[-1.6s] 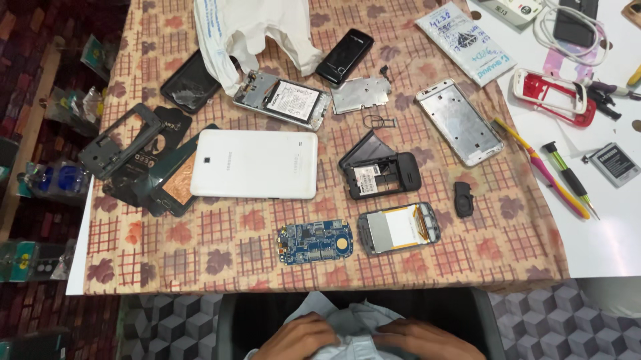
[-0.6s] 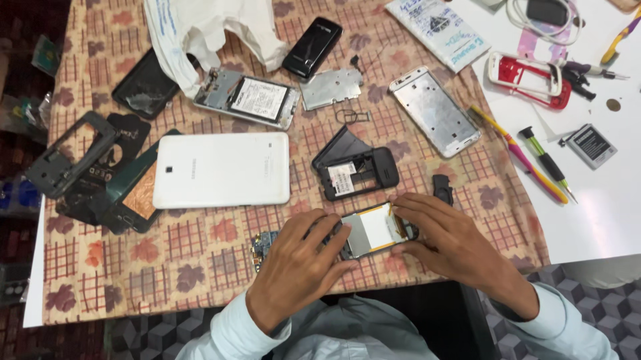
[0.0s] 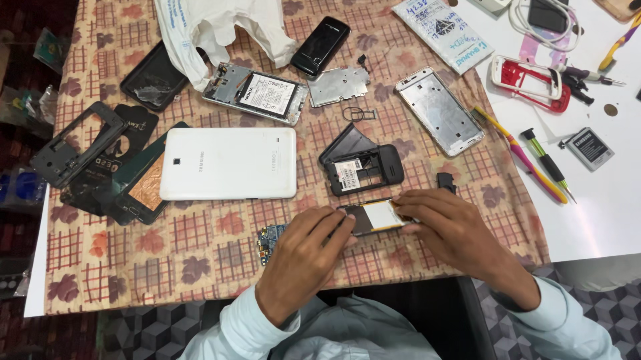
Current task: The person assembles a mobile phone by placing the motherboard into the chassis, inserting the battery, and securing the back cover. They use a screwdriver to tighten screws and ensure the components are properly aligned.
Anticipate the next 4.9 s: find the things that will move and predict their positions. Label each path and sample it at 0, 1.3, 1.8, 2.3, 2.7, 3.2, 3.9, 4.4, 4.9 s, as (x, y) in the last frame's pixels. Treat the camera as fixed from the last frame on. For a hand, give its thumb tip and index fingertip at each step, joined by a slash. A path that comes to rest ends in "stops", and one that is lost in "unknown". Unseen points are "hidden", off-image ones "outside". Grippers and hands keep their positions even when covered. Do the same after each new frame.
phone front chassis with screen: (377, 217) (385, 248) (385, 260) (386, 256) (387, 219) (379, 210) (385, 217) (395, 231) (391, 231)
left hand: (351, 240)/(349, 219) (349, 261)/(353, 244) (340, 259)/(346, 243) (342, 256)/(348, 242) (343, 234)/(349, 196) (338, 221)/(346, 189) (337, 229)/(348, 209) (358, 254)/(363, 240) (367, 261)/(365, 244)
right hand: (408, 229)/(402, 209) (420, 259)/(416, 248) (430, 262)/(438, 267) (429, 264)/(432, 260) (420, 223)/(420, 214) (424, 203)/(414, 203) (428, 223)/(425, 212) (441, 242)/(436, 231) (434, 250)/(429, 235)

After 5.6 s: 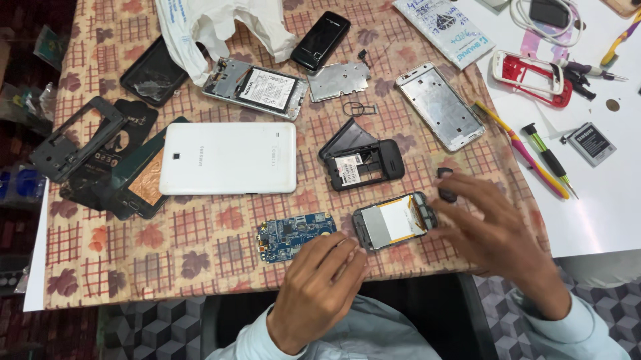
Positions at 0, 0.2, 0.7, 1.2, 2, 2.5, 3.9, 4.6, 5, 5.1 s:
black phone rear housing with white label: (366, 165) (366, 165) (366, 165) (366, 165) (366, 165) (366, 165) (366, 165) (386, 163) (397, 150) (401, 141)
small black speaker module: (446, 185) (446, 185) (445, 182) (446, 182) (445, 183) (446, 189) (435, 205) (447, 196) (460, 189) (465, 184)
left hand: (365, 268)/(360, 251) (377, 273)/(374, 250) (388, 275)/(385, 243) (392, 279)/(381, 241) (393, 281)/(382, 244) (396, 282)/(383, 246) (325, 271)/(320, 227) (384, 189)/(391, 147) (401, 165)/(398, 137) (402, 149)/(406, 139)
right hand: (433, 234)/(434, 204) (455, 200)/(456, 167) (446, 207)/(445, 170) (448, 214)/(453, 181) (446, 235)/(440, 188) (451, 214)/(444, 179) (440, 228)/(433, 193) (450, 220)/(448, 188) (466, 201)/(458, 179) (477, 193)/(465, 175)

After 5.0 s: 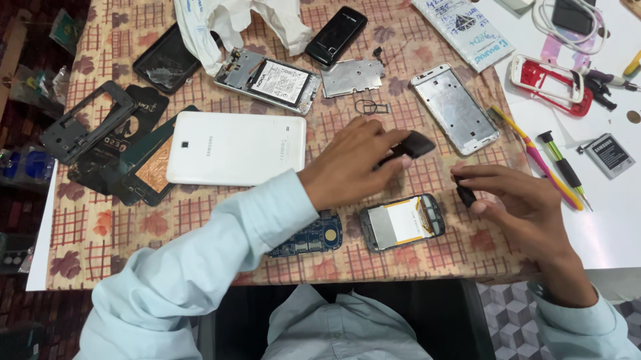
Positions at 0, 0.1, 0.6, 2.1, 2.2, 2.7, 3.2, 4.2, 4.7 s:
black phone rear housing with white label: (403, 149) (407, 140) (409, 178) (401, 199) (402, 197) (405, 189) (406, 184) (383, 147) (365, 117)
small black speaker module: (465, 192) (471, 187) (454, 175) (425, 182) (426, 180) (428, 174) (426, 174) (401, 141) (384, 103)
left hand: (405, 165)/(405, 136) (408, 147)/(413, 138) (412, 153)/(421, 178) (419, 187)/(416, 203) (417, 185)/(415, 201) (416, 174)/(424, 189) (415, 176)/(409, 165) (388, 140)/(387, 128) (366, 102)/(362, 93)
right hand: (471, 205)/(464, 182) (482, 197)/(471, 179) (466, 168)/(457, 154) (431, 185)/(431, 166) (432, 182)/(432, 165) (435, 173)/(426, 169) (432, 173)/(426, 168) (386, 276)/(375, 264) (391, 263)/(378, 247)

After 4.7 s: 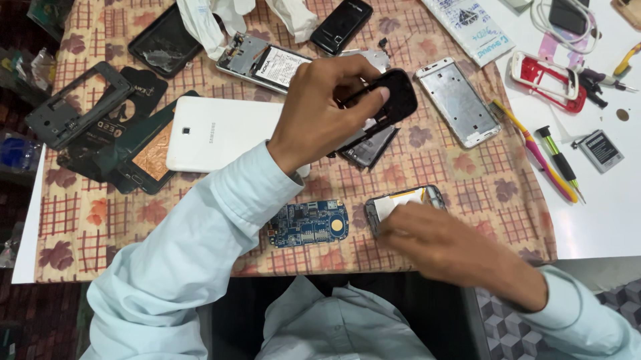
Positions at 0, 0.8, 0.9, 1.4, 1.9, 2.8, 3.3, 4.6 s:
black phone rear housing with white label: (378, 108) (366, 103) (365, 104) (369, 108) (373, 107) (436, 169) (417, 163) (408, 160)
small black speaker module: (398, 94) (386, 87) (386, 89) (389, 93) hidden hidden hidden hidden
left hand: (381, 92)/(376, 83) (372, 85)/(363, 75) (372, 87)/(363, 77) (376, 92)/(368, 82) (381, 102)/(379, 90) (401, 194)/(399, 160) (316, 253)/(317, 194) (291, 250)/(286, 199)
right hand: (399, 255)/(387, 239) (381, 138)/(372, 132) (382, 138)/(373, 132) (380, 144)/(374, 138) (409, 128)/(408, 102) (484, 172)/(479, 158) (465, 182)/(453, 152) (440, 178)/(427, 148)

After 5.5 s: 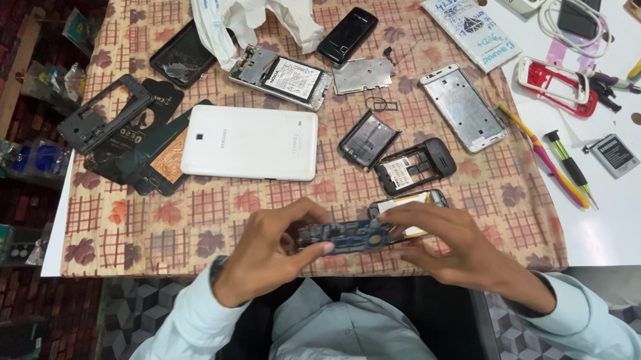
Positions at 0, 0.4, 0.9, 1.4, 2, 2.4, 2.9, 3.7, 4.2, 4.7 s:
blue motherboard: (344, 237) (394, 221) (431, 211) (410, 216) (405, 217) (405, 217) (403, 217) (405, 213) stops
left hand: (328, 247)/(324, 224) (379, 244)/(373, 201) (358, 252)/(365, 187) (369, 251)/(370, 187) (372, 251)/(372, 187) (374, 246)/(368, 194) (375, 247)/(376, 203) (386, 241)/(404, 223) stops
right hand: (395, 257)/(381, 216) (407, 248)/(407, 202) (452, 236)/(443, 184) (433, 240)/(419, 193) (427, 243)/(411, 194) (431, 240)/(413, 193) (436, 236)/(424, 207) (436, 234)/(426, 207) (438, 188)/(418, 153) (440, 181)/(420, 153)

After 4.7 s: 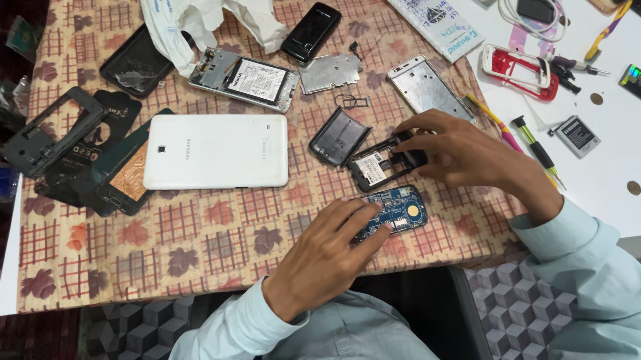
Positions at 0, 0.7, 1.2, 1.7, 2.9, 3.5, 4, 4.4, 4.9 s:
blue motherboard: (390, 213) (387, 214) (386, 215) (385, 215) (383, 217) (385, 217) (387, 214) (383, 208) (376, 207)
black phone rear housing with white label: (388, 161) (440, 133) (457, 172) (459, 167) stops
small black speaker module: hidden (404, 163) (404, 163) (400, 167) (413, 210) stops
left hand: (371, 247)/(385, 225) (354, 244)/(359, 214) (358, 256)/(356, 210) (357, 254)/(355, 210) (359, 252)/(354, 210) (357, 253)/(355, 213) (391, 264)/(385, 217) (412, 255)/(397, 211) (419, 247)/(394, 207)
right hand: (419, 177)/(399, 150) (463, 166)/(465, 125) (458, 204)/(457, 157) (405, 183)/(396, 151) (424, 233)/(403, 199) (427, 227)/(407, 204) (425, 228)/(408, 205) (427, 227)/(409, 200) (422, 227)/(404, 198)

